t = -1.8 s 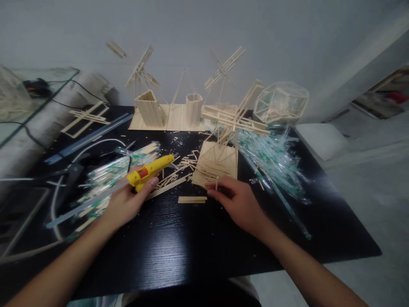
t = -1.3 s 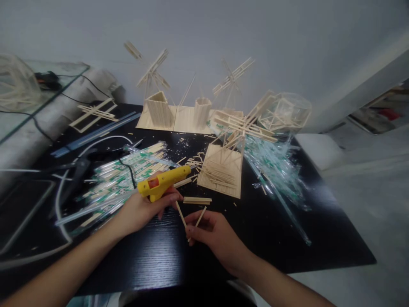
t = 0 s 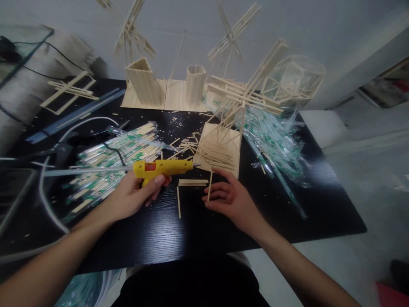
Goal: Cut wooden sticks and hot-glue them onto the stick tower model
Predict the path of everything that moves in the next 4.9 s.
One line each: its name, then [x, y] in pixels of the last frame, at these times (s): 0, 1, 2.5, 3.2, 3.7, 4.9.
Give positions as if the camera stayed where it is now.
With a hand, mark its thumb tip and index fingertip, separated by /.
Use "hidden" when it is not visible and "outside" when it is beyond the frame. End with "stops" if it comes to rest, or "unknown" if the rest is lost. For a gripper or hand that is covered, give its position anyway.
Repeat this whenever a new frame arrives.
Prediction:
yellow hot glue gun: [160, 169] [170, 190] [169, 185] [166, 180] hidden [119, 165]
short wooden stick: [210, 185] [207, 198] [204, 204] [204, 206] [207, 203] [198, 200]
left hand: [165, 175]/[165, 185] [170, 199]/[170, 203] [171, 193]/[170, 199] [169, 187]/[162, 196] unknown
right hand: [206, 205]/[211, 171] [205, 222]/[207, 181] [202, 232]/[203, 184] [203, 235]/[202, 187] [204, 231]/[206, 184] [196, 221]/[195, 183]

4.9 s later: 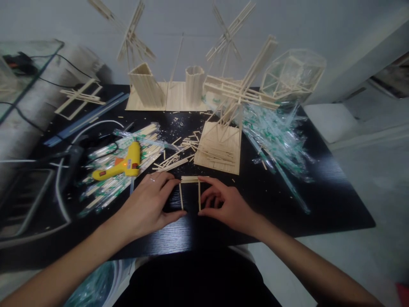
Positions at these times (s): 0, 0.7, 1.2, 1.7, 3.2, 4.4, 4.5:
short wooden stick: [199, 195] [201, 197] [200, 195] [202, 201] [200, 200] [190, 205] [190, 204]
short wooden stick: [181, 196] [200, 196] [200, 194] [203, 199] [201, 199] [189, 209] [189, 209]
left hand: [183, 209]/[181, 184] [196, 216]/[198, 180] [196, 214]/[197, 179] [196, 220]/[200, 183] [196, 218]/[198, 183] [176, 210]/[182, 205] [177, 210]/[182, 205]
right hand: [198, 216]/[196, 180] [200, 218]/[197, 179] [201, 221]/[199, 174] [202, 200]/[199, 202] [201, 199]/[198, 201] [203, 201]/[199, 202] [202, 205]/[198, 202]

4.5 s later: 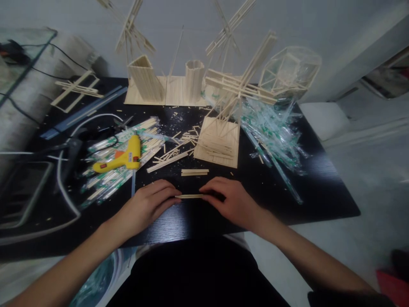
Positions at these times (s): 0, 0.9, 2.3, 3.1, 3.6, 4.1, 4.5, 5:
left hand: [178, 200]/[182, 196] [179, 198]/[183, 195] [179, 197]/[184, 195] [178, 197]/[183, 187] [179, 196]/[183, 186] [180, 197]/[183, 193] [182, 197]/[187, 196] [184, 195]/[186, 197]
right hand: [202, 196]/[198, 194] [201, 196]/[194, 191] [205, 197]/[199, 192] [201, 198]/[197, 191] [199, 196]/[196, 193] [202, 197]/[196, 192] [201, 197]/[196, 193] [194, 195]/[190, 195]

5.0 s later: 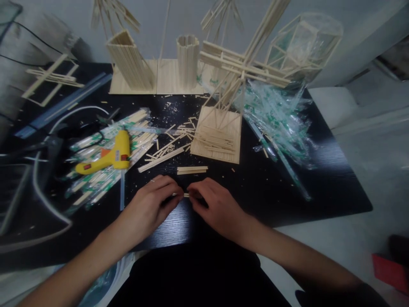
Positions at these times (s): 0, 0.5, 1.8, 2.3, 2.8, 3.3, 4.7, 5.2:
short wooden stick: [187, 194] [191, 195] [190, 195] [191, 189] [188, 166] [195, 172] [195, 160] hidden
short wooden stick: [187, 196] [191, 197] [190, 197] [191, 191] [187, 165] [192, 172] [194, 161] hidden
black cutting pliers: [54, 152] [54, 152] [54, 152] [54, 152] [54, 152] [49, 150] hidden [184, 163]
left hand: [180, 196]/[182, 198] [181, 196]/[183, 198] [178, 196]/[181, 199] [179, 194]/[179, 196] [181, 179]/[180, 184] [63, 152]/[38, 143] unknown
right hand: [192, 196]/[187, 196] [201, 197]/[196, 194] [202, 198]/[196, 196] [204, 188]/[205, 188] [180, 173]/[179, 178] [188, 169]/[190, 176] [200, 168]/[193, 166] [207, 166]/[201, 167]

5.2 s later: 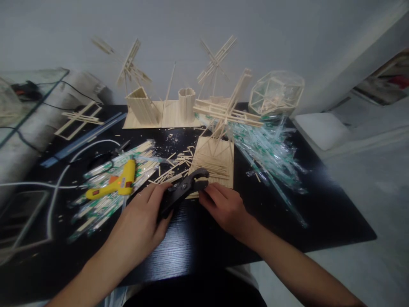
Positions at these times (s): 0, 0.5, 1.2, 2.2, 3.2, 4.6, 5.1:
left hand: [167, 208]/[172, 188] [167, 208]/[171, 188] [164, 212]/[171, 199] [182, 201]/[162, 205] [179, 194]/[166, 185] [177, 196]/[166, 191] [177, 196]/[166, 190]
right hand: [202, 192]/[197, 193] [201, 193]/[194, 190] [201, 193]/[195, 192] [199, 194]/[197, 194] [193, 193]/[194, 196] [195, 198]/[192, 200] [196, 199]/[193, 200]

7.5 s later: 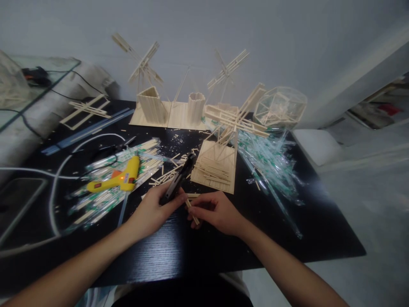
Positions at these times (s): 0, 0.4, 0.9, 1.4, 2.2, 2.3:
short wooden stick: [192, 211] [192, 220] [191, 217] stops
short wooden stick: [190, 211] [191, 221] [190, 218] stops
black cutting pliers: [179, 179] [187, 189] [184, 186] [186, 186] [189, 191] [186, 186]

